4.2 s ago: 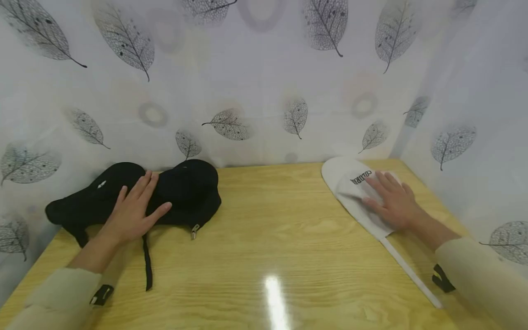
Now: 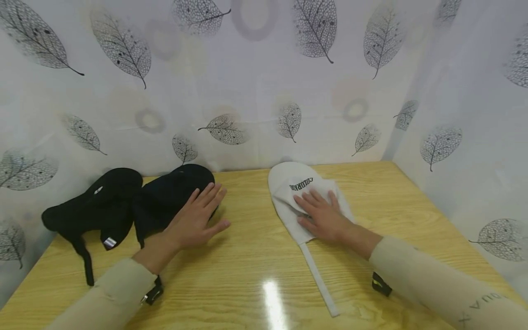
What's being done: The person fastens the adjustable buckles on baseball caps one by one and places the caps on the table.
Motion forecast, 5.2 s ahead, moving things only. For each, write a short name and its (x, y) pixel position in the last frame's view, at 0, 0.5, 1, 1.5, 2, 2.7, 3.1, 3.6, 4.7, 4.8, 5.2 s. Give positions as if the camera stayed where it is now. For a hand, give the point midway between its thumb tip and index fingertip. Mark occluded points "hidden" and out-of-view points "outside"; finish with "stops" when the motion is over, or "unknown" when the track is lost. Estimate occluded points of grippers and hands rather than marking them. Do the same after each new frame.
white baseball cap with black lettering: (305, 198) (297, 199) (287, 200) (281, 200) (279, 200) (277, 200) (273, 200) (271, 200) stops

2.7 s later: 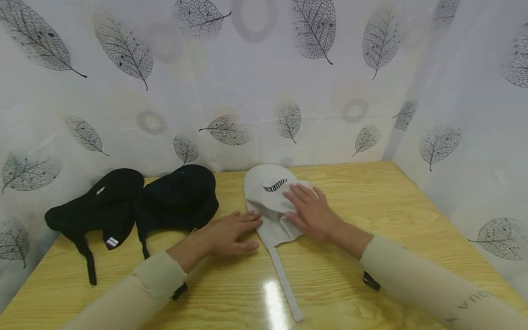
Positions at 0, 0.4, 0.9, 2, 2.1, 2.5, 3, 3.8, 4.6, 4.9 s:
right hand: (285, 203) (297, 199) (303, 219) (302, 230) (302, 231) (301, 232) (298, 233) (295, 236) stops

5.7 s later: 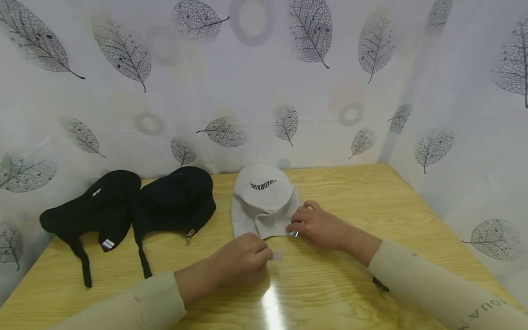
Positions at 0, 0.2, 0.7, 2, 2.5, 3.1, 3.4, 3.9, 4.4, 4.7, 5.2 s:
left hand: (266, 261) (268, 259) (269, 243) (261, 233) (260, 231) unknown
right hand: (291, 234) (291, 235) (283, 229) (275, 227) stops

